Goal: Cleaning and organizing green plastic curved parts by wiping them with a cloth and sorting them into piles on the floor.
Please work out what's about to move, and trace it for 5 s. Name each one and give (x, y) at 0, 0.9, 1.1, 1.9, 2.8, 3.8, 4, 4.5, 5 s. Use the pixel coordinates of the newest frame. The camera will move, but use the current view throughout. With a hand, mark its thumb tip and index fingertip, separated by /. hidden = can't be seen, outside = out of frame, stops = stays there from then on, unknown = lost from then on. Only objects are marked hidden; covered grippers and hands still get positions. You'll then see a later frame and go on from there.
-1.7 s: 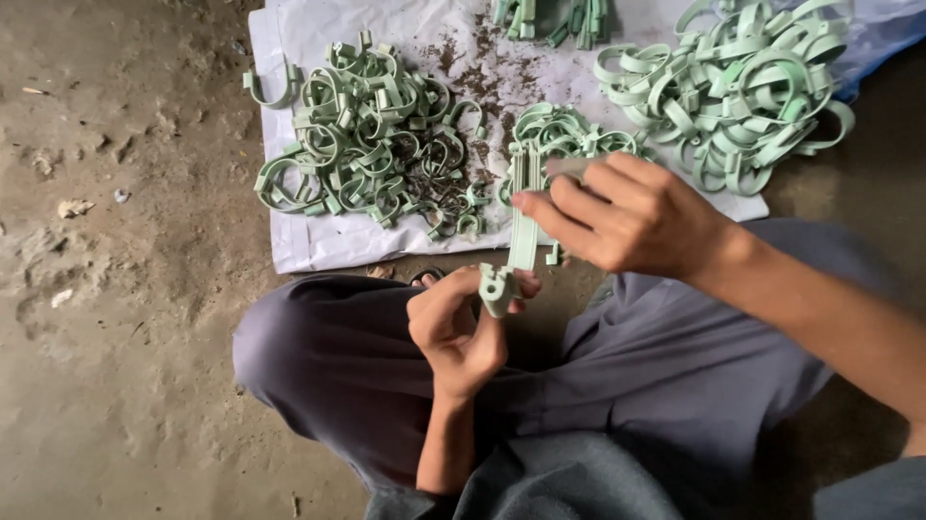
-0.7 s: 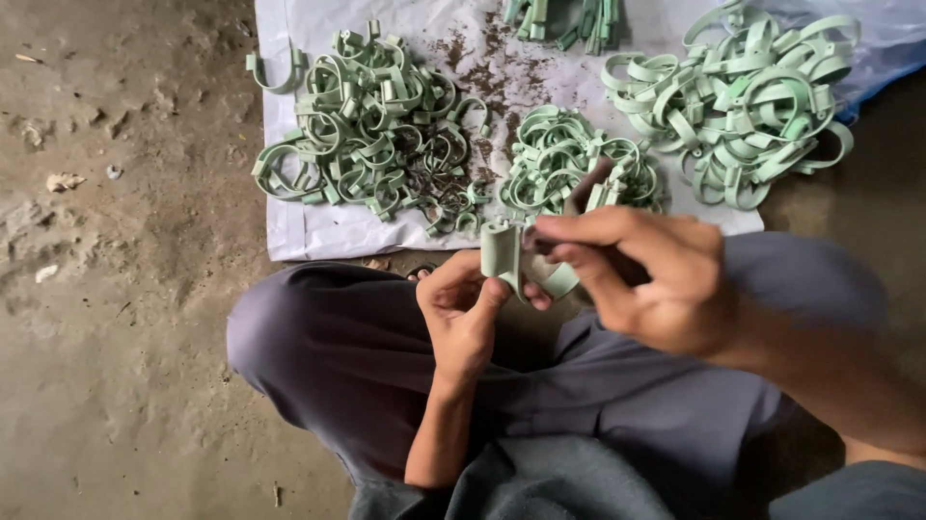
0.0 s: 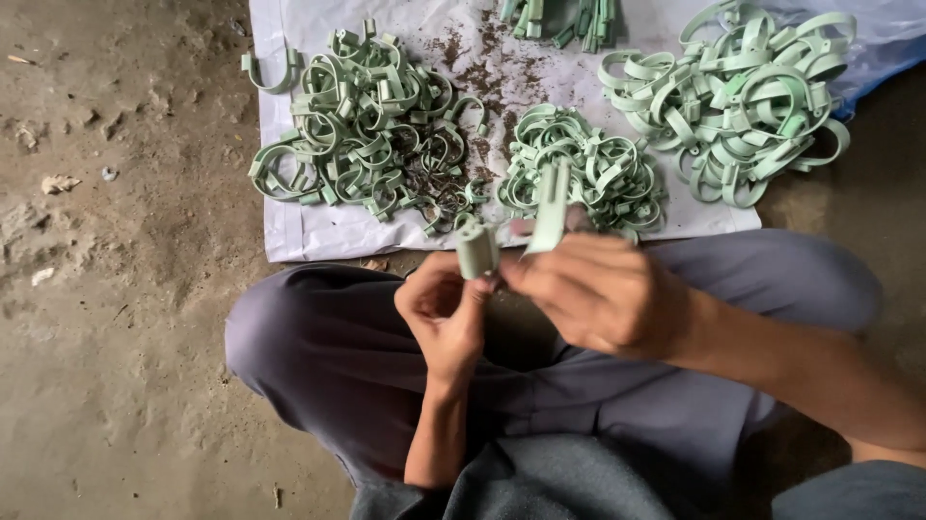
green plastic U-shaped clamp: (544, 234) (590, 172) (589, 169) (562, 161) (571, 199) (500, 289) (510, 291) (513, 276) (528, 288)
dirty brown wiping cloth: (576, 224) (559, 181) (598, 184) (597, 258) (615, 221) (619, 238) (608, 264) (632, 186) (616, 284)
left hand: (492, 274)/(491, 275) (523, 322)/(548, 265) (568, 320)/(564, 268) (554, 301)/(536, 261) (564, 329)/(551, 278) (453, 264)/(447, 267) (471, 269)/(458, 271) (445, 295)/(455, 290) (472, 264)/(469, 248)
right hand: (527, 282)/(519, 274) (590, 196)/(628, 177) (594, 181)/(621, 172) (551, 241)/(542, 226) (595, 175)/(596, 179) (636, 171)/(651, 152) (615, 213)/(614, 194) (571, 222)/(562, 212) (601, 210)/(606, 237)

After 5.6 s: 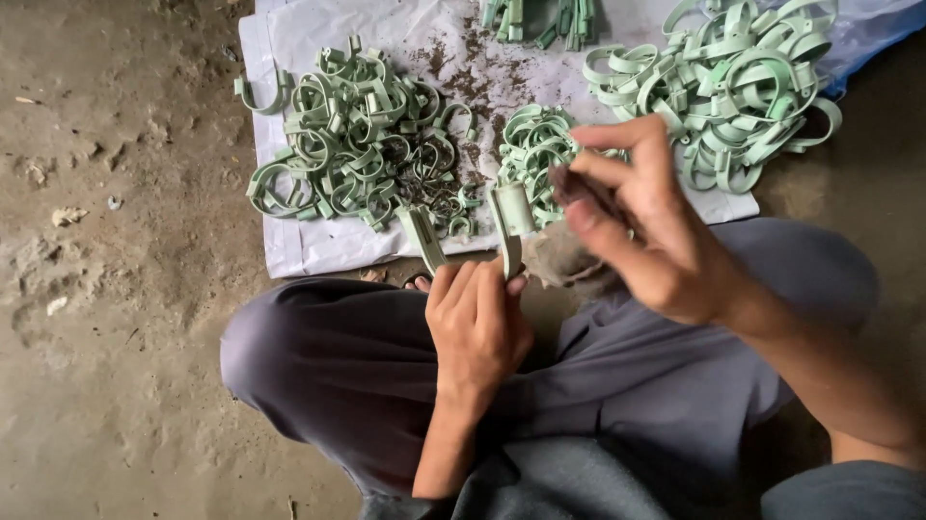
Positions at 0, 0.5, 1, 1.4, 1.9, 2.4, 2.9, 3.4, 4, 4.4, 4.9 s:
green plastic U-shaped clamp: (506, 257) (512, 253) (508, 243) (523, 253) (522, 242) (520, 250) (523, 252) (491, 233) (496, 237) (548, 273) (543, 197)
dirty brown wiping cloth: (567, 243) (530, 239) (565, 251) (515, 210) (554, 252) (536, 203) (540, 255) (539, 261) (550, 257) (582, 241) (558, 243)
left hand: (514, 277)/(509, 281) (521, 275)/(508, 272) (511, 277)/(536, 274) (513, 280)/(528, 272) (500, 265)/(518, 255) (496, 271)/(518, 265) (482, 288)/(511, 266) (486, 272)/(497, 249) (475, 278)/(430, 300) (514, 274)/(514, 277) (504, 253)/(512, 241)
right hand: (566, 217)/(574, 163) (536, 205)/(519, 197) (535, 234)/(542, 209) (524, 217)/(520, 199) (545, 206)/(530, 184) (545, 205)/(524, 193) (523, 234)/(521, 213) (559, 216)/(529, 216) (538, 241)/(528, 243) (591, 239)/(556, 245) (532, 252)/(522, 233)

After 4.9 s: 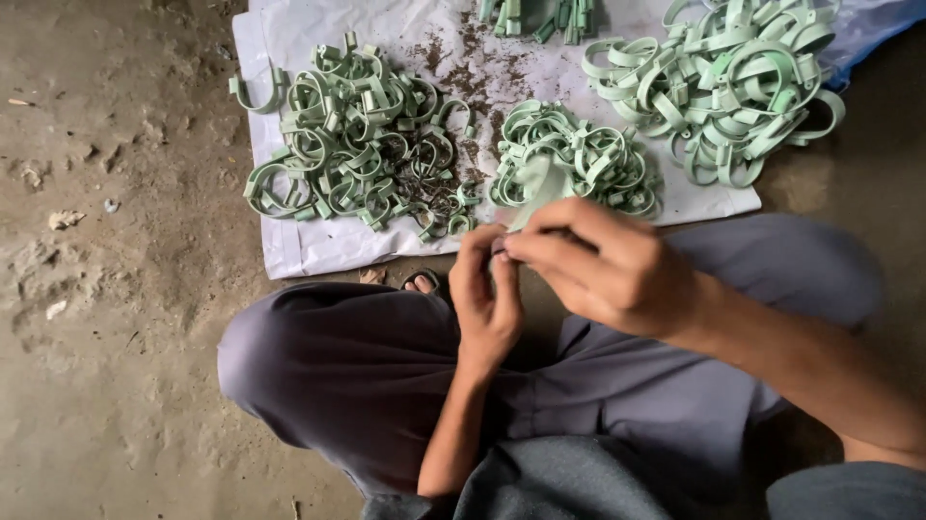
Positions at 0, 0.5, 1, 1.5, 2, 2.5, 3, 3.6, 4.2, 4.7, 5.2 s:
green plastic U-shaped clamp: (538, 195) (526, 233) (544, 249) (576, 292) (533, 259) (498, 261) (544, 310) (537, 272) (554, 205) (512, 186) (524, 184)
dirty brown wiping cloth: (553, 243) (554, 269) (577, 230) (623, 241) (593, 261) (578, 242) (587, 216) (582, 246) (638, 205) (570, 234) (555, 242)
left hand: (500, 253)/(507, 240) (497, 272)/(503, 259) (502, 294)/(511, 285) (475, 291)/(501, 299) (515, 303)/(482, 274) (475, 276)/(499, 277) (521, 327)/(540, 307) (520, 298)/(519, 298) (546, 299)/(568, 281) (519, 260)/(535, 259) (488, 244)/(522, 263)
right hand: (526, 252)/(516, 233) (558, 217)/(535, 220) (570, 190)/(560, 187) (620, 189)/(576, 138) (578, 226)/(553, 203) (600, 204)/(593, 170) (588, 168)/(586, 150) (558, 209)/(554, 169) (599, 172)/(612, 125) (538, 203)/(537, 200) (517, 229)/(506, 227)

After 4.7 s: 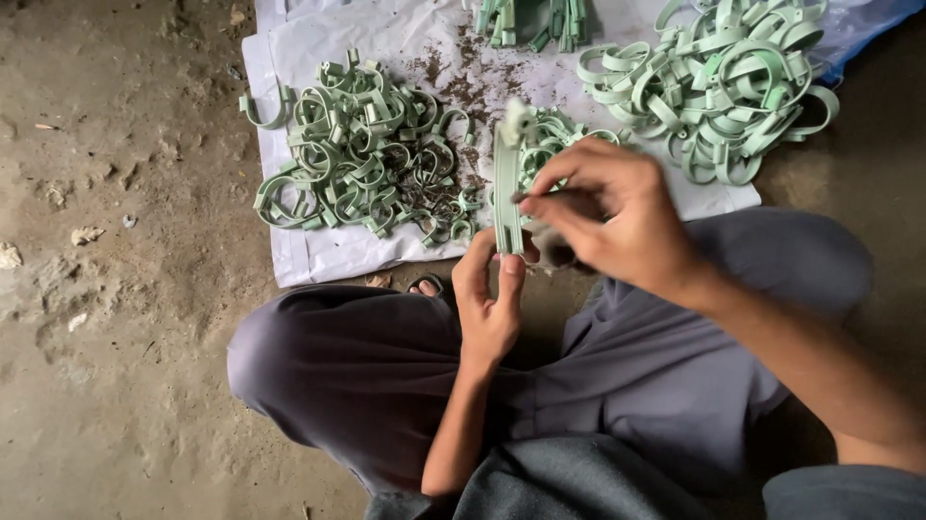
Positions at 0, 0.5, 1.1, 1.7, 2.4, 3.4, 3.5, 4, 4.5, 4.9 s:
green plastic U-shaped clamp: (505, 188) (519, 186) (505, 215) (509, 217) (514, 222) (497, 232) (501, 235) (512, 243) (497, 273) (498, 251)
dirty brown wiping cloth: (561, 231) (550, 240) (547, 211) (537, 231) (536, 183) (548, 255) (551, 261) (534, 201) (581, 238) (562, 252)
left hand: (513, 257)/(531, 257) (486, 245)/(521, 263) (497, 253)/(518, 263) (500, 250)/(521, 261) (502, 255)/(529, 267) (505, 264)/(481, 269) (487, 265)/(491, 276) (492, 277)/(505, 281) (452, 262)/(446, 240) (512, 261)/(467, 226)
right hand: (530, 203)/(529, 200) (513, 229)/(502, 228) (539, 195)/(548, 213) (544, 182)/(552, 191) (545, 170)/(539, 168) (522, 225)/(501, 221) (523, 228)/(496, 226) (538, 189)/(529, 185) (556, 188)/(528, 177) (539, 186)/(531, 201)

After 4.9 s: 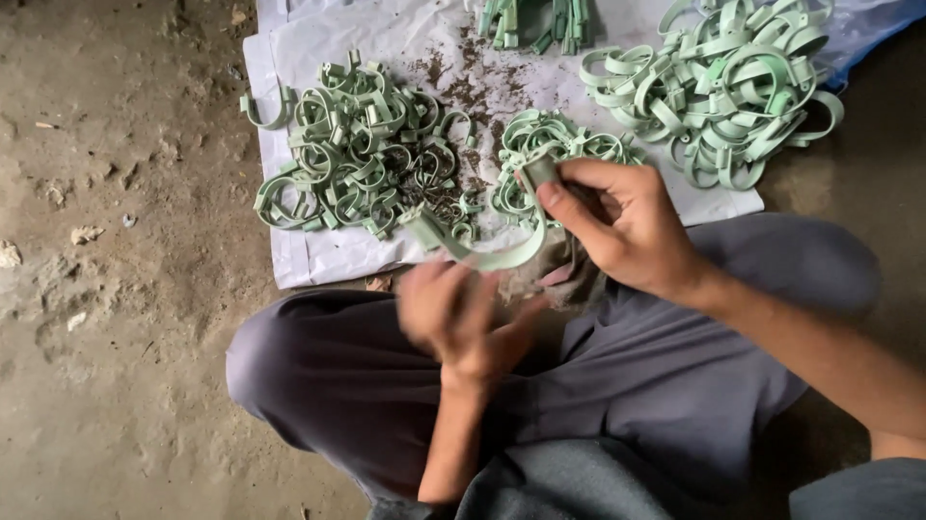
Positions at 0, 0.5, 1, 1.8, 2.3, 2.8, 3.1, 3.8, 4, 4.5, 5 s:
green plastic U-shaped clamp: (499, 259) (512, 240) (475, 235) (520, 240) (501, 246) (511, 234) (513, 243) (512, 250) (513, 246) (467, 245) (525, 197)
dirty brown wiping cloth: (564, 260) (567, 232) (533, 255) (569, 251) (574, 240) (546, 273) (536, 254) (526, 215) (547, 217) (560, 268) (551, 280)
left hand: (513, 268)/(467, 233) (516, 261)/(511, 251) (467, 256)/(481, 256) (492, 271)/(518, 287) (482, 268)/(515, 285) (500, 262)/(524, 263) (518, 262)/(522, 248) (507, 279)/(525, 262) (500, 273)/(520, 260) (482, 268)/(491, 246) (530, 301)/(510, 237)
right hand: (541, 193)/(533, 209) (556, 184)/(552, 165) (532, 224)/(520, 225) (563, 193)/(559, 199) (559, 206)/(552, 201) (543, 223)/(522, 215) (539, 233)/(509, 216) (545, 238)/(512, 227) (555, 242)/(515, 244) (536, 301)/(518, 237) (529, 253)/(522, 256)

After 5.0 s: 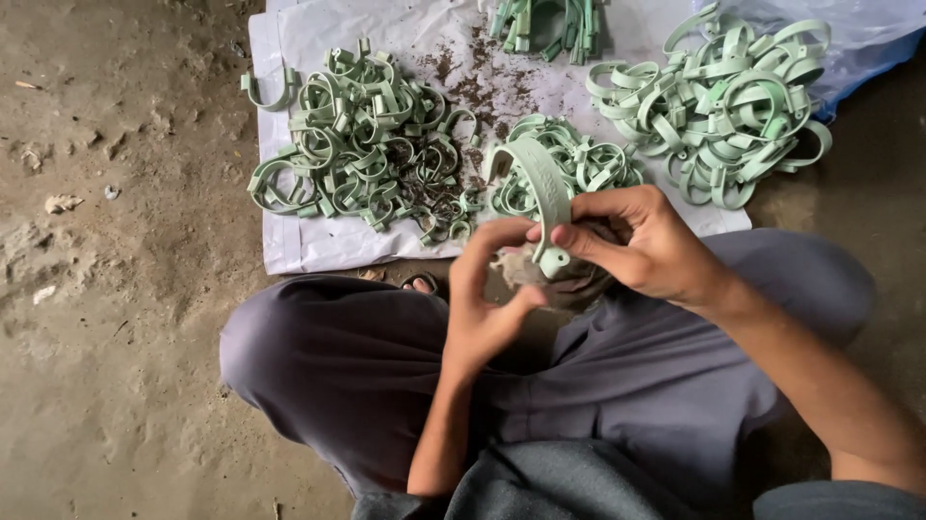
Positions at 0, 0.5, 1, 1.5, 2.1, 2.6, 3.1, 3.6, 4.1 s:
green plastic U-shaped clamp: (547, 188) (519, 190) (535, 186) (582, 205) (553, 195) (514, 192) (537, 198) (516, 213) (447, 236)
dirty brown wiping cloth: (567, 272) (586, 254) (560, 228) (617, 237) (579, 281) (570, 233) (574, 284) (557, 243) (558, 247)
left hand: (546, 290)/(526, 227) (519, 262)/(539, 249) (530, 272)/(541, 259) (555, 295)/(564, 274) (550, 265)/(551, 255) (511, 247)/(527, 243) (513, 264)/(535, 272) (576, 276)/(522, 242) (503, 272)/(490, 274)
right hand: (547, 243)/(539, 246) (588, 207)/(586, 176) (570, 218)/(548, 213) (612, 168)/(589, 159) (552, 240)/(566, 251) (547, 249)/(548, 229) (560, 235)/(556, 227) (561, 244)/(561, 198) (592, 249)/(620, 247)

